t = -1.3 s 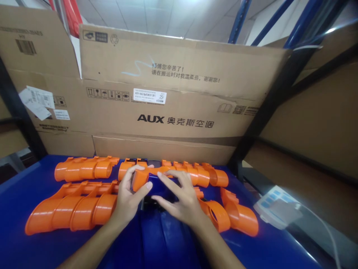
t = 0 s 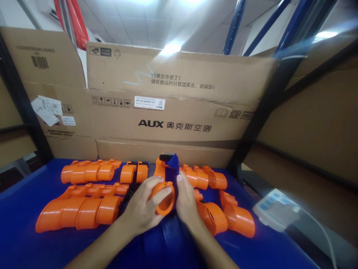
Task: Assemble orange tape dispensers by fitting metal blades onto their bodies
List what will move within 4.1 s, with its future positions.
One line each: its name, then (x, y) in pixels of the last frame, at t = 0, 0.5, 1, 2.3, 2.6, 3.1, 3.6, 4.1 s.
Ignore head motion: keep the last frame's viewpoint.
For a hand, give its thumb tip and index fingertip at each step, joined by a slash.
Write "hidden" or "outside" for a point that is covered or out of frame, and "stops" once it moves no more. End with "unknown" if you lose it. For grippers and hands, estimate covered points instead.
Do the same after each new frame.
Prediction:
orange tape dispenser with blue cover: (165, 187) (115, 157) (117, 164) (114, 168) stops
orange tape dispenser body: (106, 171) hidden hidden hidden hidden (102, 170) (122, 179) (164, 200)
left hand: (161, 201)/(170, 186) (112, 167)/(121, 148) (115, 174)/(126, 154) (114, 177)/(117, 161) (112, 181)/(121, 160) (98, 178)/(113, 158) unknown
right hand: (179, 176)/(173, 168) (183, 171)/(174, 166) (184, 172)/(174, 168) (178, 176)/(167, 181) (178, 176)/(167, 181) (178, 176)/(168, 181) (178, 175)/(169, 184) (175, 168)/(169, 172)

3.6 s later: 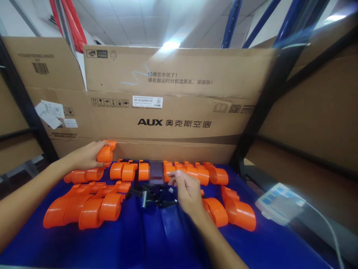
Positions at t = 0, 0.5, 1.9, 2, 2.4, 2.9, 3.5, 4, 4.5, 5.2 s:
orange tape dispenser body: (123, 178) (163, 196) hidden hidden hidden (139, 185) (139, 185) (149, 192) (154, 198) (156, 196)
metal blade: hidden hidden hidden hidden hidden hidden hidden (169, 172) (174, 162) (173, 165)
right hand: (177, 171)/(169, 181) (174, 165)/(169, 169) (154, 203)/(151, 207) (154, 203)/(152, 207) (156, 197)/(151, 203) (158, 197)/(152, 195) (155, 196)/(153, 199) (174, 176)/(175, 176) (177, 165)/(180, 166) (177, 166)/(176, 167)

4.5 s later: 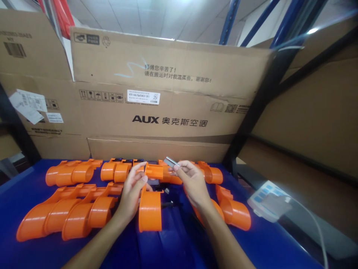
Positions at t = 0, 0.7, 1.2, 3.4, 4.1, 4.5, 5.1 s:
orange tape dispenser body: (150, 202) (152, 199) (156, 203) (143, 195) (155, 203) (151, 200) (148, 201)
metal blade: (171, 162) (170, 165) (163, 166) (149, 161) (156, 166) (152, 164) (149, 164)
black roller: hidden hidden hidden (165, 173) (157, 170) (152, 168) (149, 169)
left hand: (148, 174)/(146, 163) (147, 174)/(144, 161) (150, 177)/(148, 166) (140, 170)/(140, 163) (154, 179)/(149, 164) (150, 177)/(146, 164) (149, 177)/(143, 165)
right hand: (175, 166)/(176, 167) (174, 166)/(173, 167) (169, 170)/(164, 171) (172, 172)/(169, 169) (164, 174)/(162, 169) (169, 171)/(165, 169) (165, 194)/(164, 189)

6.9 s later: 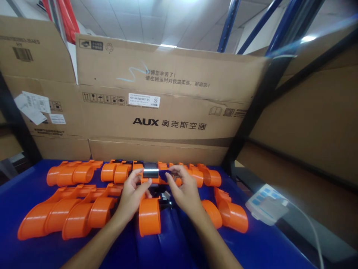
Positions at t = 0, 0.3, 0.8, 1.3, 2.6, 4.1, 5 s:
orange tape dispenser body: (149, 208) (150, 207) (151, 209) (152, 209) (150, 217) (147, 215) (150, 202)
blue plastic side cover: (164, 176) (163, 176) (162, 178) (163, 178) (157, 181) (149, 178) (154, 175)
left hand: (151, 178)/(146, 170) (151, 177)/(146, 169) (152, 179)/(145, 169) (152, 180)/(146, 170) (157, 184)/(161, 175) (148, 178)/(152, 171) (141, 175)/(141, 169)
right hand: (168, 173)/(168, 172) (162, 177)/(166, 174) (162, 182)/(164, 186) (161, 183)/(163, 188) (160, 177)/(164, 175) (169, 172)/(176, 181) (162, 179)/(160, 171)

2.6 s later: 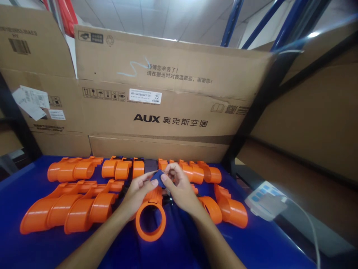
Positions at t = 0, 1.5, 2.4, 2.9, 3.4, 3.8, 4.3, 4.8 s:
orange tape dispenser body: (151, 212) (149, 210) (152, 198) (159, 187) (157, 185) (150, 179) (150, 178) (161, 179)
blue plastic side cover: (158, 178) (150, 174) (155, 171) (155, 172) (159, 175) (156, 180) (156, 179) (166, 157)
left hand: (158, 180)/(162, 171) (149, 174)/(153, 168) (142, 171)/(142, 166) (146, 177)/(139, 163) (142, 176)/(141, 159) (148, 173)/(139, 161) (146, 173)/(137, 159) (167, 204)/(149, 164)
right hand: (161, 174)/(165, 172) (170, 169)/(177, 178) (163, 176)/(161, 167) (163, 178)/(162, 167) (160, 184)/(161, 165) (157, 188)/(158, 165) (156, 188)/(157, 165) (170, 169)/(163, 173)

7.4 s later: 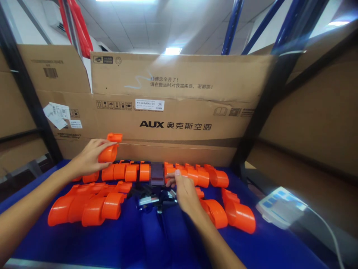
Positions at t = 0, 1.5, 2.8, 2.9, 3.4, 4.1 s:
orange tape dispenser body: (109, 151) (149, 192) (155, 198) (154, 197) (150, 196) (156, 200)
metal blade: hidden (171, 195) (173, 167) (173, 167) (172, 168) (166, 167)
left hand: (110, 161)/(116, 144) (151, 172)/(153, 172) (154, 175)/(154, 168) (154, 175)/(156, 173) (151, 172)/(153, 182) (155, 176)/(159, 179)
right hand: (177, 170)/(165, 182) (172, 193)/(174, 191) (176, 168)/(180, 168) (175, 168)/(180, 170) (174, 170)/(178, 172) (172, 172)/(167, 172)

